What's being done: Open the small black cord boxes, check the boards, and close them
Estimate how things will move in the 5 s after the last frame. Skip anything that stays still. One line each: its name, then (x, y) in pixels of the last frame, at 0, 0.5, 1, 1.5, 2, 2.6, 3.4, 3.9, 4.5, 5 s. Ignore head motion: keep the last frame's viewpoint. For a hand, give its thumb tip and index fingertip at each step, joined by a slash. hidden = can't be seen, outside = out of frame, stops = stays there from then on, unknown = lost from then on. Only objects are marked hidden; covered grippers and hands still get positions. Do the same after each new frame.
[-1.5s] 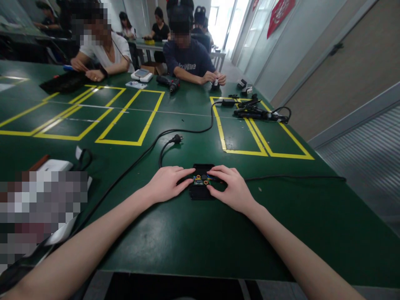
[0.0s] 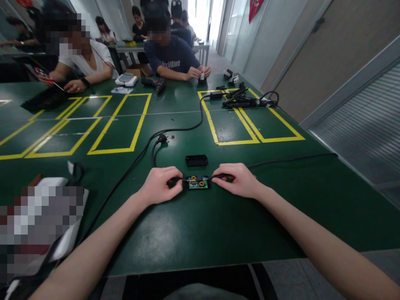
black plastic box lid: (196, 160) (196, 160) (196, 160) (196, 160) (196, 160) (196, 166) (198, 167) stops
left hand: (179, 181)/(180, 182) (180, 180)/(184, 180) (182, 181)/(186, 181) (183, 180)/(186, 181) (184, 180)/(187, 177) (191, 185)/(194, 170) (191, 186)/(195, 172) (191, 187)/(197, 173) (190, 186)/(197, 162) (190, 186)/(196, 158)
right hand: (212, 180)/(212, 181) (211, 177)/(207, 177) (208, 187)/(212, 182) (208, 183)/(209, 179) (205, 176)/(200, 161) (206, 172)/(199, 172) (208, 171)/(199, 162) stops

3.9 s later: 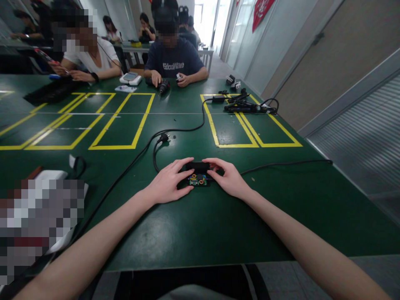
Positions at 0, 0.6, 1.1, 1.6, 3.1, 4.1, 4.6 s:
black plastic box lid: (199, 167) (199, 168) (199, 168) (199, 169) (199, 177) stops
left hand: (190, 186)/(196, 174) (190, 186)/(197, 162) (189, 186)/(197, 158) (189, 186)/(196, 158) (197, 184)/(199, 173) (198, 184)/(202, 174) (197, 185)/(202, 176)
right hand: (208, 172)/(201, 163) (208, 171)/(202, 164) (208, 171)/(202, 164) (210, 168)/(203, 163) (201, 182)/(198, 176) (202, 183)/(200, 177) (203, 183)/(203, 179)

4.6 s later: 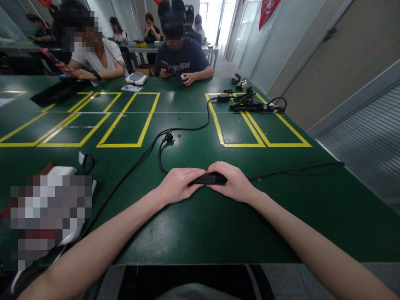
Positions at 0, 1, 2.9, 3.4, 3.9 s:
small black cord box with circuit board: (206, 178) (206, 179) (285, 135) (284, 138) (283, 140)
black plastic box lid: (206, 177) (206, 178) (285, 133) (284, 136) (283, 139)
right hand: (207, 182)/(208, 179) (207, 183)/(207, 179) (283, 140)/(289, 139) unknown

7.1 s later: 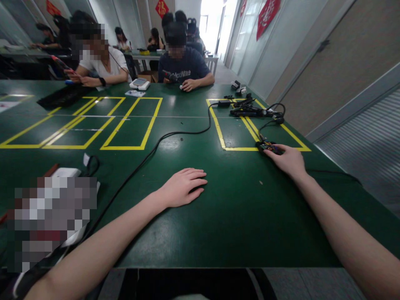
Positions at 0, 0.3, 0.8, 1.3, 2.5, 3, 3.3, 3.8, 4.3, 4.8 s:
small black cord box with circuit board: (269, 148) (227, 160) (202, 194) (205, 182) (201, 178) (200, 174) (200, 173) (201, 173) (197, 172) (198, 170)
black plastic box lid: hidden hidden hidden (202, 168) (200, 163) (199, 161) stops
left hand: (203, 189)/(208, 184) (205, 186)/(211, 177) (206, 201)/(209, 184) (204, 194)/(208, 165) (196, 185)/(200, 170) (194, 180)/(199, 166) (196, 179)/(199, 166) (195, 177)/(200, 166) (182, 175)/(184, 171) (184, 170)/(184, 170)
right hand: (264, 150)/(270, 148) (223, 166)/(222, 159) (204, 201)/(200, 193) (206, 184)/(202, 175) (213, 175)/(216, 177) (210, 172)/(213, 174) stops

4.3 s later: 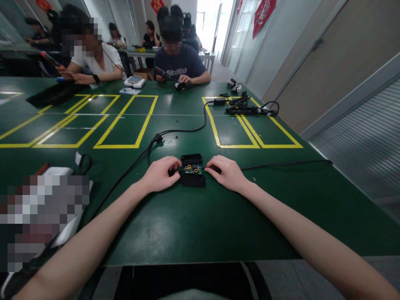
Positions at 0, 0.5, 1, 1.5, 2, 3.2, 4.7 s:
small black cord box with circuit board: (193, 170) (193, 168) (192, 167) (194, 176) (194, 180) (194, 179) (194, 173)
left hand: (177, 173)/(179, 169) (179, 168)/(179, 168) (178, 167)/(175, 169) (179, 164)/(167, 174) (180, 168)/(167, 176) (180, 170)/(169, 179) (178, 165)/(186, 160)
right hand: (206, 168)/(208, 171) (206, 168)/(208, 171) (208, 166)/(209, 168) (211, 164)/(225, 176) (209, 169)/(225, 179) (208, 173)/(221, 181) (207, 168)/(202, 162)

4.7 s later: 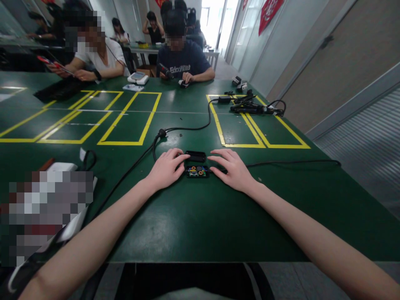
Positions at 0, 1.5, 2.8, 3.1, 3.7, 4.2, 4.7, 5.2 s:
black plastic box lid: (196, 156) (198, 163) (197, 171) (198, 171) (201, 173) (199, 176) (198, 173) (202, 174)
left hand: (181, 164)/(189, 159) (184, 166)/(186, 167) (192, 181)/(190, 172) (191, 179)/(190, 174) (199, 181)/(196, 174) (201, 185)/(198, 177) (201, 179)/(194, 174) (200, 181)/(194, 178)
right hand: (211, 167)/(205, 161) (212, 168)/(204, 165) (212, 171)/(204, 166) (212, 170)/(205, 162) (204, 181)/(203, 175) (203, 183)/(198, 176) (208, 181)/(198, 177) (204, 184)/(200, 174)

